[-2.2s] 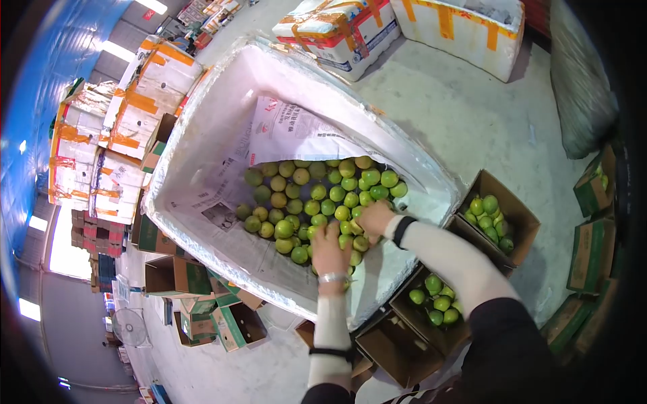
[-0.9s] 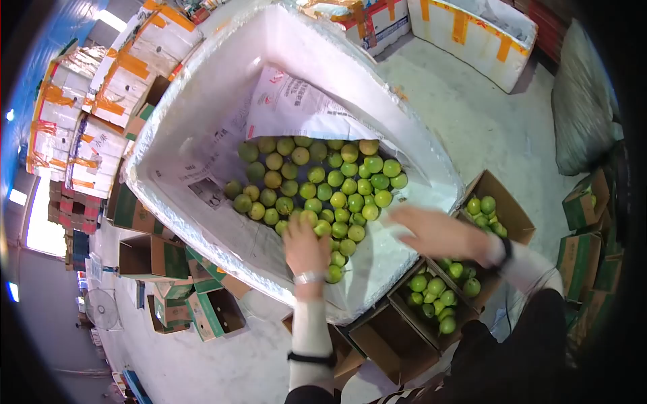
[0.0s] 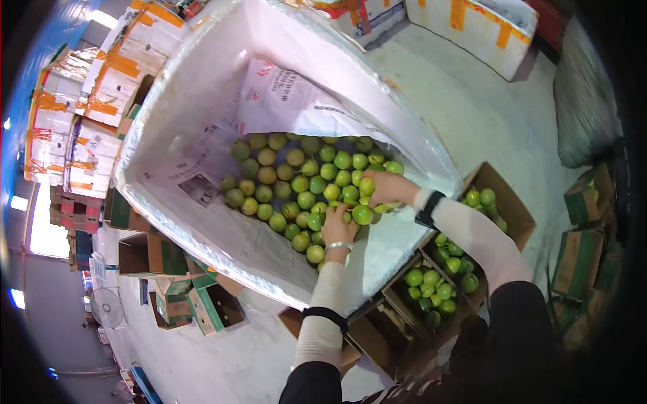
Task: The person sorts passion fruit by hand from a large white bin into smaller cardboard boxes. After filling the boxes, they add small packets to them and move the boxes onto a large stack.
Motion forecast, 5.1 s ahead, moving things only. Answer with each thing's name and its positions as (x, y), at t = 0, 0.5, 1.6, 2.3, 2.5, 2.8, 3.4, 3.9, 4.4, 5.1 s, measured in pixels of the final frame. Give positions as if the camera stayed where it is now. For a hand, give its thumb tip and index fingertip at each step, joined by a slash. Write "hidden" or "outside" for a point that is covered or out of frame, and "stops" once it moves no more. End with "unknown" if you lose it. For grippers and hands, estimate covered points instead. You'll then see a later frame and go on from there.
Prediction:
handful of passion fruit: (372, 194) (391, 201) hidden hidden hidden hidden hidden hidden hidden hidden
handful of passion fruit: (352, 214) (374, 220) hidden hidden hidden hidden hidden hidden hidden hidden
handful of passion fruit: hidden hidden (325, 239) (318, 245) (345, 314) hidden hidden hidden hidden hidden
handful of passion fruit: hidden hidden (380, 166) (411, 272) (408, 341) hidden hidden hidden hidden hidden
handful of passion fruit: hidden hidden hidden hidden hidden hidden (319, 245) (322, 238) (372, 348) hidden
handful of passion fruit: hidden hidden hidden hidden hidden hidden (341, 224) (344, 222) (416, 350) hidden
left hand: (349, 220)/(344, 204) (383, 235)/(364, 218) (337, 244)/(318, 230) (325, 244)/(310, 241) (348, 306)/(340, 290) (397, 332)/(389, 324) (337, 243)/(313, 232) (332, 233)/(309, 231) (378, 338)/(380, 332) (349, 250)/(332, 242)
right hand: (370, 205)/(364, 178) (380, 215)/(375, 198) (378, 187)/(364, 174) (409, 282)/(394, 257) (405, 341)/(397, 339) (374, 278)/(369, 268) (348, 242)/(342, 224) (347, 232)/(352, 221) (412, 350)/(406, 351) (351, 227)/(344, 209)

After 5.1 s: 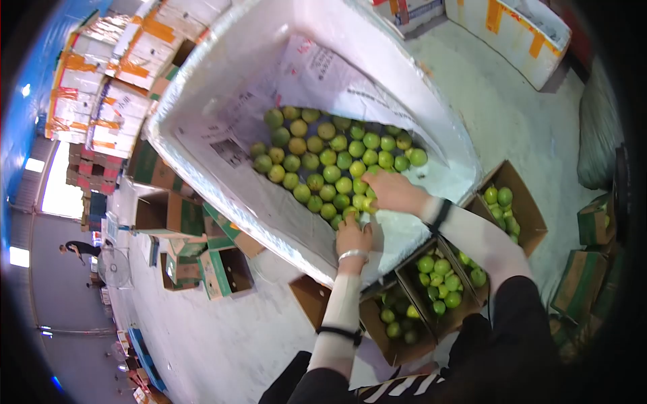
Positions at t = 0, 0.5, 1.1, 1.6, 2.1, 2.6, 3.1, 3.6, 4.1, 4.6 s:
handful of passion fruit: (350, 217) (356, 213) (362, 208) (320, 294) hidden hidden hidden hidden hidden hidden
handful of passion fruit: hidden hidden (359, 170) (331, 325) hidden hidden hidden hidden hidden hidden
handful of passion fruit: hidden hidden hidden hidden hidden (268, 153) (271, 269) (331, 310) hidden hidden
handful of passion fruit: hidden hidden hidden hidden (294, 130) (285, 114) (340, 204) hidden hidden hidden
handful of passion fruit: hidden hidden hidden hidden hidden hidden hidden hidden (368, 162) (332, 134)
left hand: (368, 226)/(352, 217) (371, 214)/(358, 203) (373, 213)/(360, 209) (310, 297)/(308, 294) (300, 218)/(287, 208) (294, 157)/(269, 144) (277, 274)/(278, 248) (324, 286)/(321, 284) (313, 182)/(296, 165) (305, 166)/(287, 163)
right hand: (374, 202)/(368, 184) (352, 191)/(358, 159) (359, 186)/(359, 159) (323, 329)/(329, 312) (313, 142)/(300, 132) (297, 126)/(295, 124) (343, 229)/(323, 196) (347, 289)/(335, 275) (373, 169)/(364, 152) (335, 139)/(331, 123)

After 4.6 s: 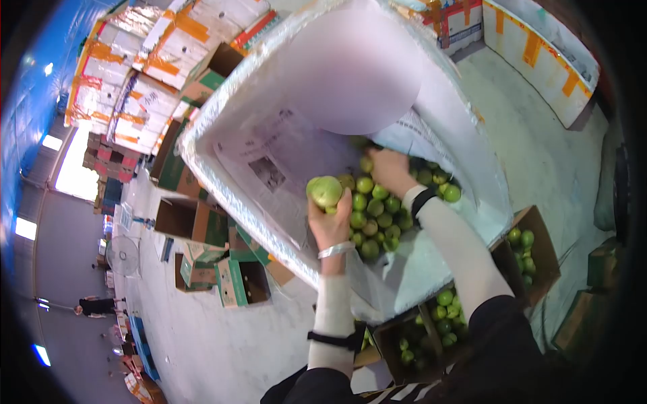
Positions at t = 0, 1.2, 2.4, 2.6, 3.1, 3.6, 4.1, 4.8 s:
small clear packet: hidden (544, 365) (518, 321) (555, 285) (520, 258) (527, 248) stops
small clear packet: hidden (575, 190) (575, 190) (575, 190) (575, 190) (575, 190) (563, 196) (485, 266)
left hand: (349, 201)/(329, 193) (395, 367)/(384, 371) (399, 375)/(382, 374) (418, 385)/(412, 378) (407, 395)/(405, 384) (453, 332)/(451, 326) (531, 284)/(529, 278) (528, 266)/(517, 255)
right hand: (375, 167)/(372, 150) (533, 341)/(541, 331) (520, 331)/(523, 328) (552, 321)/(555, 322) (521, 304)/(526, 287) (602, 172)/(601, 173) (566, 199)/(568, 190) (613, 234)/(609, 221)

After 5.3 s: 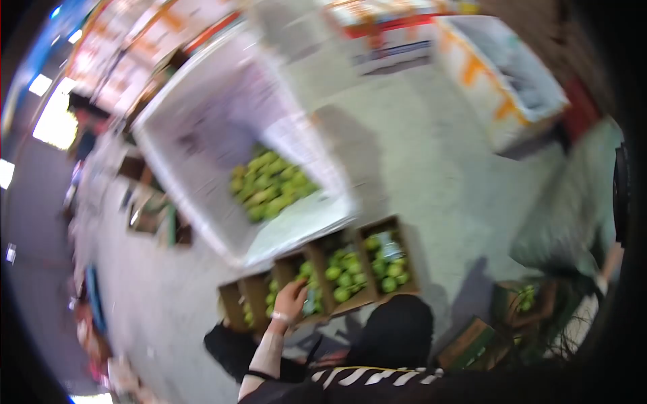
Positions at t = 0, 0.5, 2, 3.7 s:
left hand: (306, 289)/(304, 278) (234, 282)/(236, 276) (268, 312)/(263, 301) unknown
right hand: (606, 232)/(609, 225) (595, 240)/(597, 238) (346, 306)/(362, 297) unknown

